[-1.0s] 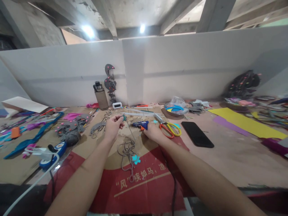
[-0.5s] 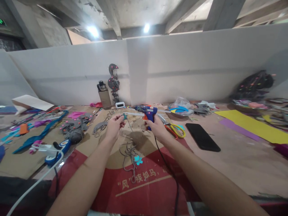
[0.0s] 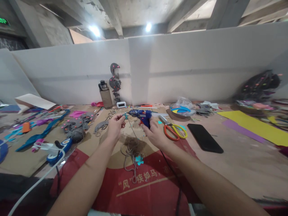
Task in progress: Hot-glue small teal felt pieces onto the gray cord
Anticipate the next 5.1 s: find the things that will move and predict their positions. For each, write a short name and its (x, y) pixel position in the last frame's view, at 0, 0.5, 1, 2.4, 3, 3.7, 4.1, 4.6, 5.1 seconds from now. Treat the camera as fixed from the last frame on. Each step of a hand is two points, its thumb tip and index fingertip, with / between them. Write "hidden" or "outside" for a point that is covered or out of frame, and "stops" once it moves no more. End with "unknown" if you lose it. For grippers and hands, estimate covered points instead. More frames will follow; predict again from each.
blue hot glue gun: (146, 114) (142, 116) (142, 117) (149, 115) (142, 125) hidden hidden hidden hidden
small teal felt piece: (126, 116) (127, 117) (127, 117) (125, 117) (133, 120) (137, 122) (138, 123) stops
left hand: (126, 116)/(124, 116) (127, 116)/(125, 117) (127, 116)/(125, 117) (126, 116)/(123, 117) (133, 119)/(131, 119) (136, 121)/(135, 120) (137, 123)/(137, 122) (139, 123)/(138, 122) (142, 124)/(141, 122)

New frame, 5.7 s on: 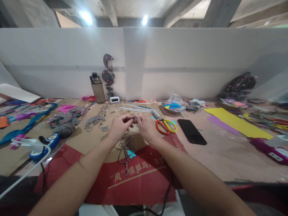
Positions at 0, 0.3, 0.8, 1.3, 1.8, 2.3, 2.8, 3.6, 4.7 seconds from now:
left hand: (135, 120)/(136, 119) (135, 120)/(136, 119) (131, 118)/(131, 120) (131, 116)/(130, 117) (131, 116)/(130, 116) (134, 117)/(134, 115) (135, 118)/(135, 117) (132, 116)/(131, 116) (132, 117)/(133, 116)
right hand: (135, 114)/(135, 122) (135, 115)/(135, 123) (131, 117)/(133, 124) (133, 117)/(134, 117) (133, 118)/(133, 118) (135, 115)/(135, 117) (135, 116)/(135, 117) (135, 118)/(134, 119) (136, 117)/(136, 120)

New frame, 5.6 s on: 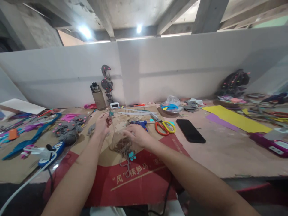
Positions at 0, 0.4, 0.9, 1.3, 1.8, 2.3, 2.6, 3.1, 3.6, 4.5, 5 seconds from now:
blue hot glue gun: (141, 124) (139, 123) (136, 112) (133, 116) (132, 117) (132, 117) (133, 117) (132, 118) (133, 117) (140, 112) (143, 117)
small teal felt piece: (111, 113) (117, 114) (116, 115) (117, 115) (117, 115) (117, 115) (117, 114) (117, 115) (116, 115) (115, 114) (123, 116)
left hand: (111, 113)/(109, 114) (116, 114)/(115, 114) (115, 114)/(114, 115) (116, 114)/(115, 116) (117, 114)/(116, 116) (116, 114)/(116, 115) (116, 113)/(115, 115) (116, 114)/(116, 115) (116, 114)/(115, 115) (114, 113)/(113, 115) (120, 116)/(121, 115)
right hand: (126, 129)/(126, 134) (142, 129)/(144, 127) (135, 122)/(133, 117) (133, 124)/(131, 123) (131, 124)/(130, 122) (131, 125)/(130, 121) (131, 124)/(130, 121) (130, 125)/(129, 121) (131, 125)/(129, 120) (138, 120)/(138, 119) (131, 119)/(134, 117)

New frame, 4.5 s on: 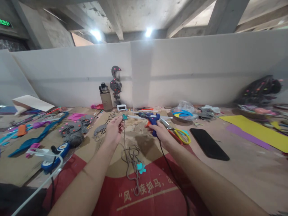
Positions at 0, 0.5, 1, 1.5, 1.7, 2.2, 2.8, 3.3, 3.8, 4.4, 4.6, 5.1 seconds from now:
blue hot glue gun: (151, 117) (154, 123) (158, 130) stops
small teal felt piece: (125, 117) (132, 120) (132, 120) (135, 122) (135, 123) (136, 124) (137, 125) (137, 125) (138, 124) (137, 127) stops
left hand: (124, 117)/(122, 119) (130, 120)/(131, 119) (130, 119)/(130, 119) (134, 121)/(133, 122) (134, 121)/(133, 122) (136, 122)/(135, 124) (137, 124)/(136, 125) (138, 124)/(137, 125) (128, 124)/(127, 125) (130, 123)/(131, 124) (125, 120)/(124, 128) (135, 125)/(135, 125)
right hand: (149, 126)/(148, 125) (141, 124)/(145, 123) (135, 122)/(135, 123) (138, 122)/(138, 124) (138, 122)/(138, 124) (139, 123)/(137, 124) (139, 125)/(138, 127) (139, 124)/(140, 126) (140, 123)/(142, 126) (141, 127)/(140, 129) stops

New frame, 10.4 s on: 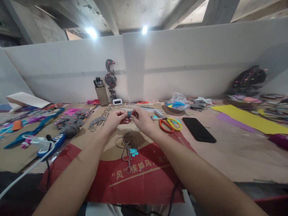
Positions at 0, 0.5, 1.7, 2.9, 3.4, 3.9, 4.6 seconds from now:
blue hot glue gun: (148, 119) (148, 119) (148, 119) (148, 119) (141, 110) (127, 106) (125, 107)
small teal felt piece: (129, 113) (130, 112) (128, 112) (121, 108) (118, 108) (115, 108) (116, 109)
left hand: (130, 114)/(127, 115) (130, 113)/(127, 114) (130, 114)/(127, 114) (124, 110)/(121, 109) (121, 110)/(118, 111) (118, 110)/(115, 111) (120, 109)/(116, 111)
right hand: (133, 116)/(132, 115) (132, 112)/(132, 115) (133, 114)/(132, 112) (151, 104)/(151, 109) (146, 117)/(146, 116) (134, 116)/(133, 112) (134, 116)/(133, 109)

